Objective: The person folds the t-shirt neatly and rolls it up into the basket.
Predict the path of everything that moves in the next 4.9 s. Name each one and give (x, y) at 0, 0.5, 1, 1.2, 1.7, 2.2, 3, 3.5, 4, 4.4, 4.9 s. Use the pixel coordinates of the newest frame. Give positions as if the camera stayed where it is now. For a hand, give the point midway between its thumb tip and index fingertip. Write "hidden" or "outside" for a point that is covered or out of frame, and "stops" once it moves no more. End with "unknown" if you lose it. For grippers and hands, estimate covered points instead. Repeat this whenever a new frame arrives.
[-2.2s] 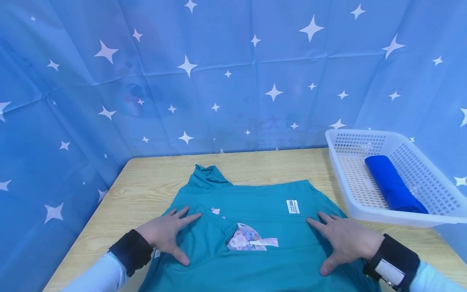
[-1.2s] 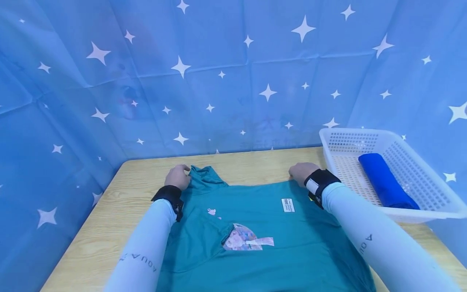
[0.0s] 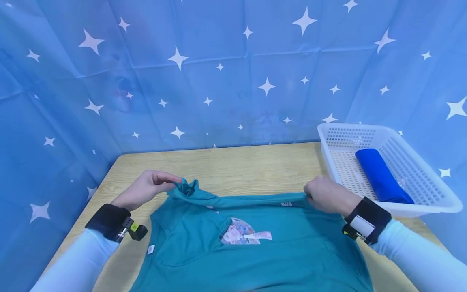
left hand: (179, 183) (173, 193) (175, 224) (175, 214) (171, 215) (174, 220) (186, 229) (201, 243) (208, 245) (198, 226) (184, 220)
right hand: (305, 199) (308, 206) (310, 216) (309, 215) (313, 221) (305, 222) (299, 213) (289, 233) (289, 234) (290, 232) (299, 228)

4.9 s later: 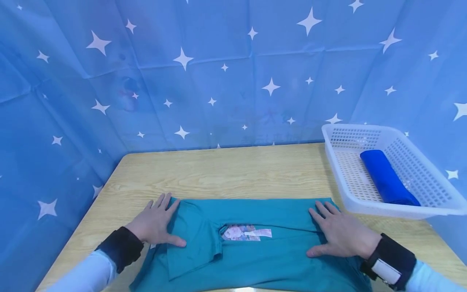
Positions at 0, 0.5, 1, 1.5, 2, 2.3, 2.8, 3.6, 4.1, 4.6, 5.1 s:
teal t-shirt: (251, 242) (252, 238) (250, 238) (248, 221) (241, 216) (241, 217) (240, 216) (244, 209) (250, 204) (251, 203) (246, 206)
left hand: (188, 219) (217, 238) (231, 243) (222, 220) (211, 199) (211, 202) (210, 197) (224, 180) (236, 174) (243, 175) (237, 184)
right hand: (303, 229) (294, 225) (294, 230) (285, 224) (277, 224) (275, 224) (273, 226) (264, 225) (264, 224) (262, 219) (257, 232)

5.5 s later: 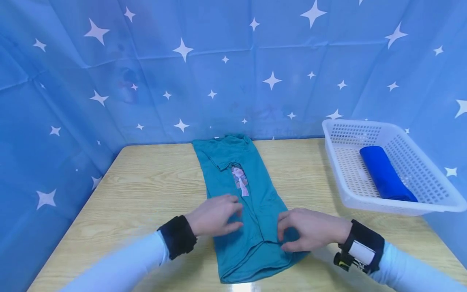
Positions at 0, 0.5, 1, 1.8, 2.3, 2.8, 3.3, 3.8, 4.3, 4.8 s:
left hand: (240, 220) (248, 273) (230, 265) (240, 257) (242, 266) (228, 250) (225, 244) (234, 249) (232, 248) (223, 237)
right hand: (279, 243) (286, 258) (283, 252) (278, 246) (279, 247) (278, 239) (273, 236) (272, 240) (270, 239) (268, 228)

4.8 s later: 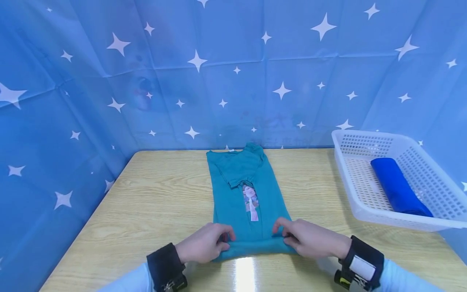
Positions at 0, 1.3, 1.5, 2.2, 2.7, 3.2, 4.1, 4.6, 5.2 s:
left hand: (231, 244) (234, 253) (234, 248) (237, 246) (235, 248) (232, 245) (231, 238) (229, 237) (229, 228)
right hand: (277, 237) (279, 247) (276, 241) (275, 238) (274, 241) (273, 237) (270, 236) (273, 230) (272, 222)

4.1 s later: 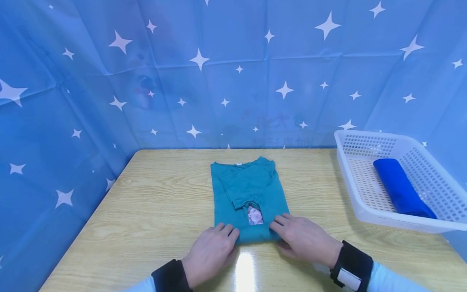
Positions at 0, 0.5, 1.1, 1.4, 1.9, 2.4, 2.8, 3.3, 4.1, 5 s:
teal t-shirt: (250, 204) (250, 206) (251, 212) (251, 211) (251, 208) (253, 213) (254, 217) (253, 215) (254, 214) (253, 220)
left hand: (233, 238) (231, 237) (230, 228) (230, 227) (233, 231) (232, 234) (232, 226) (231, 220) (232, 226) (232, 215)
right hand: (272, 236) (274, 231) (273, 222) (273, 227) (271, 227) (273, 229) (272, 221) (274, 219) (272, 223) (272, 215)

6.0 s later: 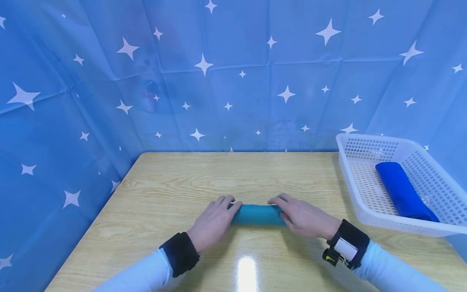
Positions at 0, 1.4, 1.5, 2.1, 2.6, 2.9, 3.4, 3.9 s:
teal t-shirt: (258, 215) (258, 213) (258, 212) (259, 212) (262, 206) (264, 204) (263, 201) hidden
left hand: (234, 210) (236, 213) (236, 213) (237, 213) (239, 201) (243, 197) (243, 194) unknown
right hand: (272, 208) (274, 210) (274, 211) (276, 211) (276, 209) (261, 205) (261, 202) unknown

